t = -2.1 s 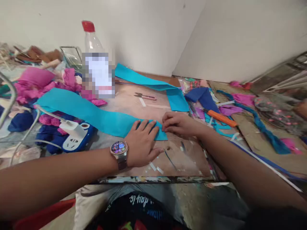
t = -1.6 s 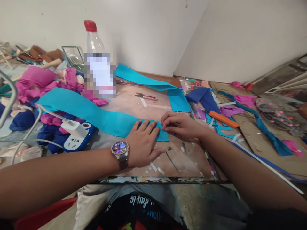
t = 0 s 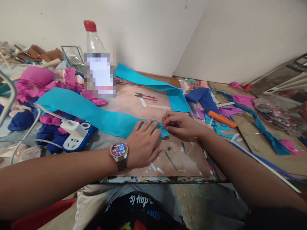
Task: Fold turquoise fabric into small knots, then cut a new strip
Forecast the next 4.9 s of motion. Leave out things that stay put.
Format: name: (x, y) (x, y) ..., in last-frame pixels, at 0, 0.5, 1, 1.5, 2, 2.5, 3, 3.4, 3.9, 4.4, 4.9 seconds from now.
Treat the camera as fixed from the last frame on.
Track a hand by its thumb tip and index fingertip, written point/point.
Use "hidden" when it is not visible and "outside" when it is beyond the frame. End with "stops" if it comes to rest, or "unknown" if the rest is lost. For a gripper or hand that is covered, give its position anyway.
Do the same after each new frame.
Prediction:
left hand: (162, 148)/(160, 135) (163, 151)/(164, 135) (162, 150)/(160, 136) (162, 151)/(161, 136) (162, 153)/(163, 142) (164, 155)/(165, 145) (163, 150)/(160, 131) (163, 151)/(161, 131) (163, 151)/(161, 134) stops
right hand: (165, 128)/(163, 130) (165, 128)/(163, 128) (166, 123)/(166, 123) (165, 116)/(163, 116) (162, 126)/(162, 120) (160, 126)/(160, 122) (161, 123)/(160, 122) (160, 126)/(158, 121) (161, 123)/(159, 123) (159, 125)/(158, 121) (158, 123)/(159, 123)

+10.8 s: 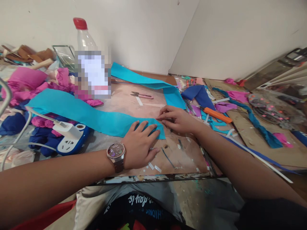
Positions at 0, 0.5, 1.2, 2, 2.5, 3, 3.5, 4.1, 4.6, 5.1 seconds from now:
right hand: (162, 121)/(155, 121) (161, 124)/(155, 119) (161, 125)/(155, 120) (160, 126)/(154, 123) (158, 126)/(153, 124) (158, 127)/(153, 126) (158, 126)/(153, 125) (158, 126)/(153, 126) (158, 128)/(153, 126) (160, 126)/(153, 126)

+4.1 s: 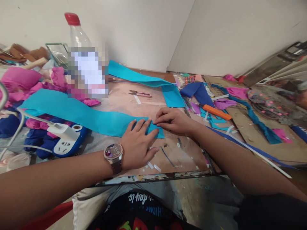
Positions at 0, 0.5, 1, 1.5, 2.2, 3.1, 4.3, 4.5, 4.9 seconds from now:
right hand: (157, 125)/(152, 124) (157, 127)/(152, 124) (159, 125)/(152, 124) (164, 122)/(154, 126) (168, 124)/(167, 133) (163, 124)/(151, 126) (164, 126)/(156, 125) (163, 126)/(157, 126) (162, 124)/(159, 126)

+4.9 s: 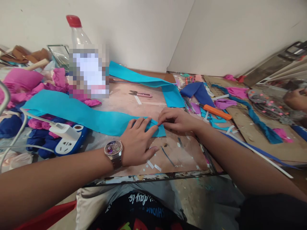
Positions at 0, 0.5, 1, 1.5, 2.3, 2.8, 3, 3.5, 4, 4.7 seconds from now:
long turquoise fabric strip: (97, 121) (97, 118) (94, 117) (93, 120) (94, 117) (96, 116) (98, 119) (102, 115) (102, 116) (99, 120)
left hand: (159, 148)/(158, 127) (157, 140)/(158, 115) (157, 135)/(157, 107) (152, 113)/(148, 117) (152, 124)/(153, 122) (157, 140)/(156, 139) (150, 128)/(147, 128) (158, 147)/(153, 143) (153, 135)/(151, 134) (151, 128)/(145, 131)
right hand: (163, 124)/(159, 126) (161, 117)/(162, 117) (163, 111)/(160, 102) (150, 120)/(149, 105) (148, 123)/(146, 114) (149, 133)/(145, 127) (147, 133)/(146, 131) (144, 133)/(140, 121) (145, 132)/(142, 125) (150, 128)/(148, 122)

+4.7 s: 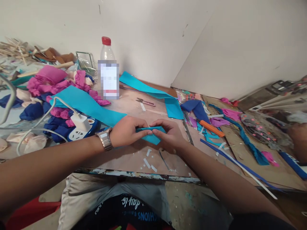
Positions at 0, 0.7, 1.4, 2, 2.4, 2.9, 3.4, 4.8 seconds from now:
left hand: (153, 132)/(147, 134) (150, 122)/(145, 128) (149, 123)/(146, 126) (151, 126)/(149, 129) (151, 126)/(149, 128) (153, 126)/(151, 129) (152, 127)/(151, 129) (152, 129)/(150, 130)
right hand: (152, 131)/(151, 127) (153, 126)/(155, 132) (152, 129)/(152, 121) (151, 131)/(149, 126) (151, 132)/(150, 126) (153, 129)/(151, 128) (153, 129)/(151, 128) (152, 129)/(153, 130)

